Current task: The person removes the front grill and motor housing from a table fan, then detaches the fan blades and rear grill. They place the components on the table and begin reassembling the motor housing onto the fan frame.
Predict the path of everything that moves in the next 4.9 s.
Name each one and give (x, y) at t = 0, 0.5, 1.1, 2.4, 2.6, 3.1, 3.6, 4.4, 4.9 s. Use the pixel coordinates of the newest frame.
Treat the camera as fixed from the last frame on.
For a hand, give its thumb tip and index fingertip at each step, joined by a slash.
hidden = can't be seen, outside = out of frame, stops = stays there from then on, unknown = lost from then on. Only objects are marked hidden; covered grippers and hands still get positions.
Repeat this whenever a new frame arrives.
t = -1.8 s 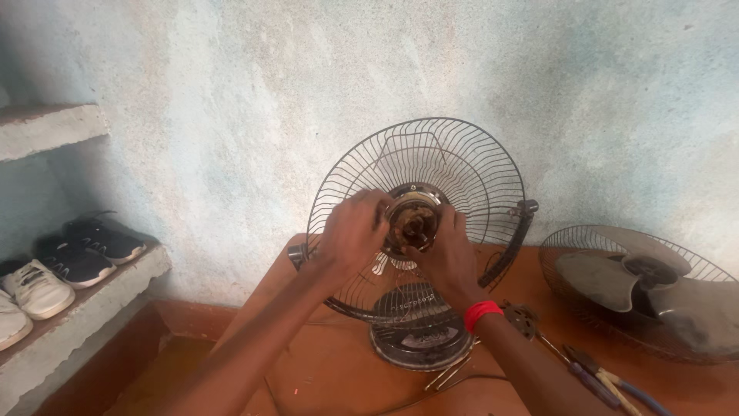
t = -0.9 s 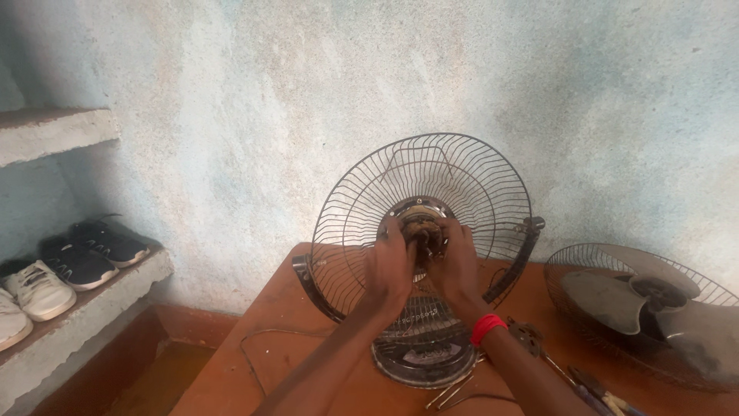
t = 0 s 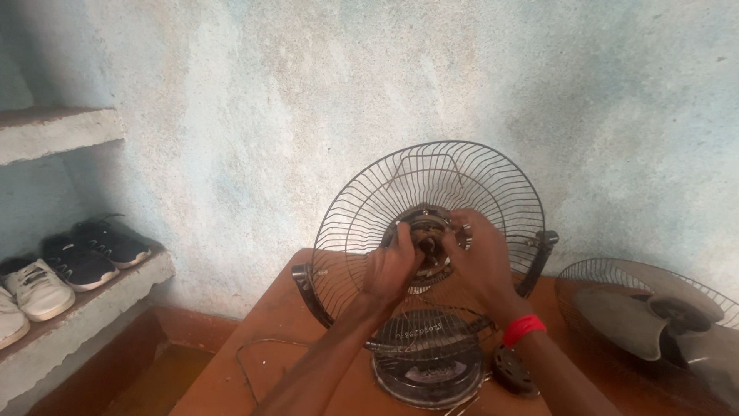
left hand: (419, 251)/(404, 238) (412, 248)/(406, 236) (418, 246)/(410, 241) (385, 134)/(396, 148) (411, 181)/(417, 195) (435, 201)/(438, 222) (391, 220)/(408, 223) (417, 210)/(430, 216) (422, 210)/(434, 221)
right hand: (447, 235)/(452, 218) (427, 219)/(432, 212) (422, 218)/(432, 220) (424, 223)/(433, 221) (422, 221)/(430, 213) (425, 218)/(431, 207) (430, 219)/(436, 207) (434, 216)/(438, 209) (432, 219)/(436, 217)

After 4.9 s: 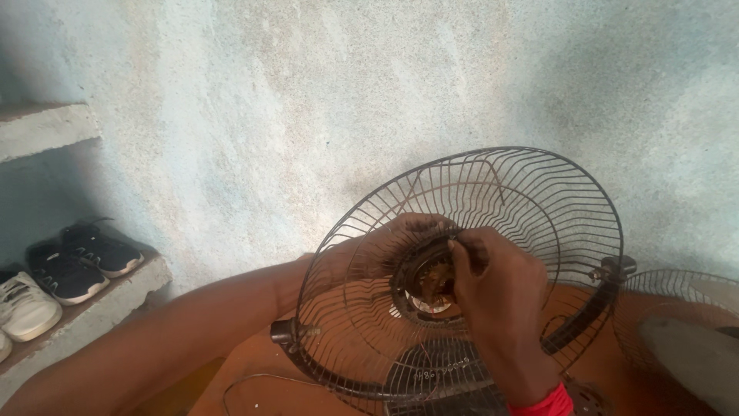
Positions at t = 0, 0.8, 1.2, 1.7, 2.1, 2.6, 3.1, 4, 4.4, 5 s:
round fan motor with copper windings: (433, 280) (432, 281) (430, 280) (426, 279) (428, 278) (432, 279) (447, 283) (455, 285) stops
left hand: (442, 232)/(458, 245) (445, 232)/(461, 243) (444, 228)/(462, 239) (447, 229)/(456, 246) (446, 229)/(462, 242) (444, 227)/(456, 247) (447, 228)/(465, 254) (451, 217)/(464, 261) (449, 213)/(456, 263) (428, 210)/(442, 248)
right hand: (455, 245)/(461, 242) (465, 268)/(468, 251) (449, 248)/(462, 263) (447, 242)/(449, 257) (447, 239)/(449, 268) (442, 244)/(455, 264) (420, 311)/(492, 278) (429, 317)/(493, 304) (431, 316)/(494, 301) (432, 318)/(505, 296)

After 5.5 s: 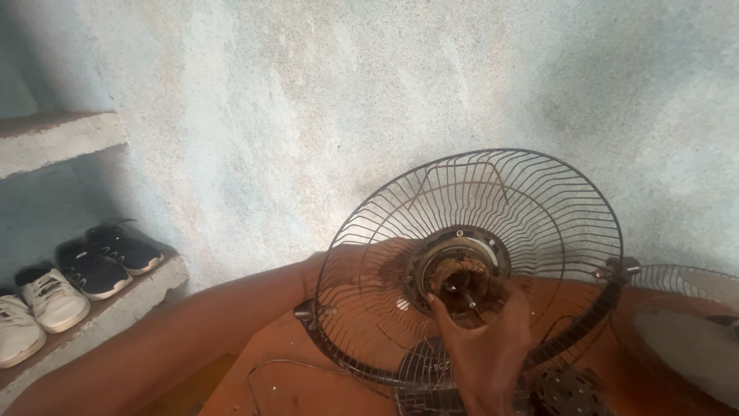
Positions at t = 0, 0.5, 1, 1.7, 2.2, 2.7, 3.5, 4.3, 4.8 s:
round fan motor with copper windings: (460, 277) (461, 280) (456, 276) (445, 278) (447, 279) (445, 282) (443, 283) (445, 287) (446, 292)
left hand: (418, 233)/(432, 266) (405, 244)/(423, 267) (415, 247)/(433, 262) (431, 249)/(447, 256) (430, 258)/(449, 257) (435, 259)/(454, 254) (417, 259)/(439, 255) (416, 239)/(432, 255) (408, 254)/(416, 264)
right hand: (437, 302)/(493, 281) (432, 301)/(497, 282) (461, 290)/(498, 274) (460, 238)/(464, 230) (459, 243)/(463, 230) (462, 242)/(467, 230) (459, 243)/(466, 236) (462, 249)/(471, 242) (463, 253)/(465, 239)

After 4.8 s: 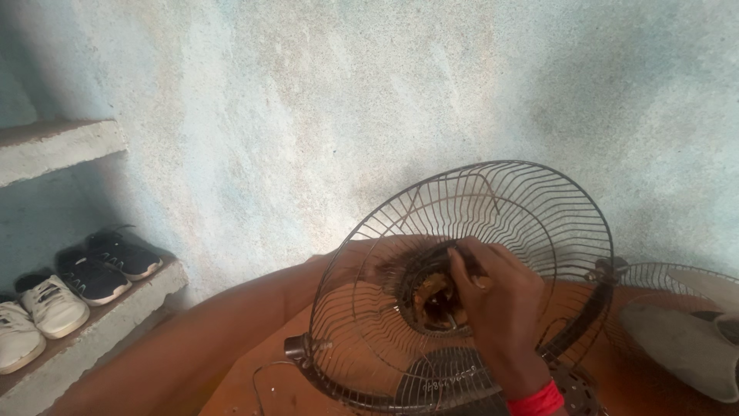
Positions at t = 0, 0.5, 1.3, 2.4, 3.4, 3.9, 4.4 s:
black table fan frame with wire grill and base: (455, 298) (438, 283) (425, 277) (423, 278) (417, 271) stops
round fan motor with copper windings: (439, 294) (426, 275) (414, 266) (413, 265) (412, 267) (417, 265) (413, 261)
left hand: (401, 257)/(410, 267) (420, 226)/(437, 231) (410, 225)/(423, 232) (407, 226)/(417, 237) (406, 231)/(416, 236) (411, 224)/(421, 236) (406, 223)/(419, 232)
right hand: (454, 255)/(456, 242) (436, 234)/(441, 219) (422, 229)/(424, 223) (421, 231)/(423, 227) (417, 234)/(420, 228) (456, 250)/(462, 245) (437, 244)/(455, 216)

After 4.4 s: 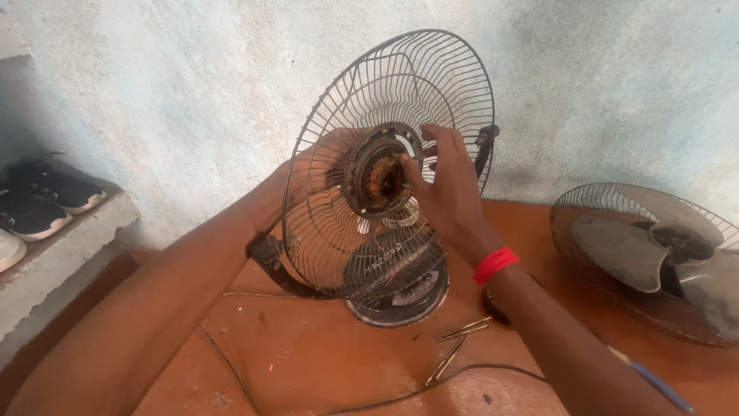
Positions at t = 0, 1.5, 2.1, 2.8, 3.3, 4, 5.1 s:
black table fan frame with wire grill and base: (385, 180) (386, 194) (391, 192) stops
left hand: (373, 134)/(388, 145) (322, 198)/(332, 183) (378, 148)/(390, 148) (376, 147)/(387, 147) (371, 148)/(385, 147) (359, 123)/(394, 144) (350, 157)/(374, 162)
right hand: (405, 156)/(425, 126) (389, 142)/(387, 131) (389, 145)/(389, 139) (380, 168)/(381, 138) (369, 195)/(390, 138) (370, 191)/(388, 147) (361, 191)/(373, 159)

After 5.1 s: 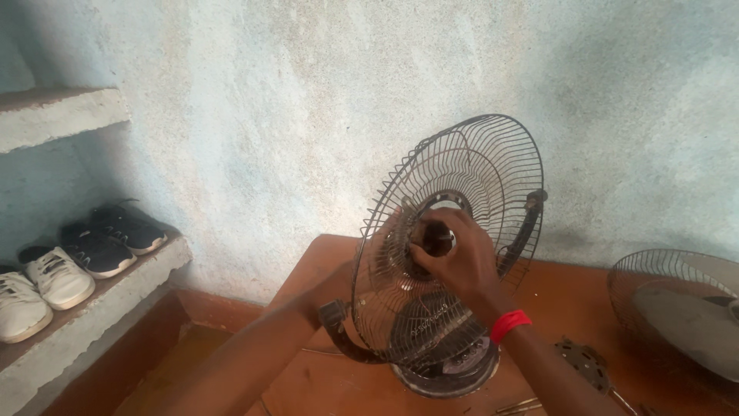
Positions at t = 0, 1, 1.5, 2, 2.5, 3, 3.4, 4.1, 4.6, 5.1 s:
black table fan frame with wire grill and base: (442, 248) (454, 267) (454, 267) (454, 267) (454, 267) (451, 255) (437, 238) (427, 229) stops
round fan motor with copper windings: (428, 238) (296, 171) (463, 156) (649, 403) outside (598, 411) (585, 388) (578, 374) stops
left hand: (402, 215)/(422, 219) (236, 147)/(309, 138) (414, 86)/(496, 107) (602, 346)/(647, 339) (588, 388)/(598, 395) (508, 391)/(510, 355) (452, 369)/(477, 336) (433, 359)/(460, 334) (449, 364)/(458, 350) (493, 405)/(484, 390)
right hand: (413, 249)/(426, 219) (529, 269)/(514, 257) (620, 294)/(604, 258) outside/(680, 348) outside/(620, 394) outside/(621, 381) (561, 413)/(605, 360) (543, 397)/(597, 341) (565, 393)/(602, 343) (577, 393)/(608, 347)

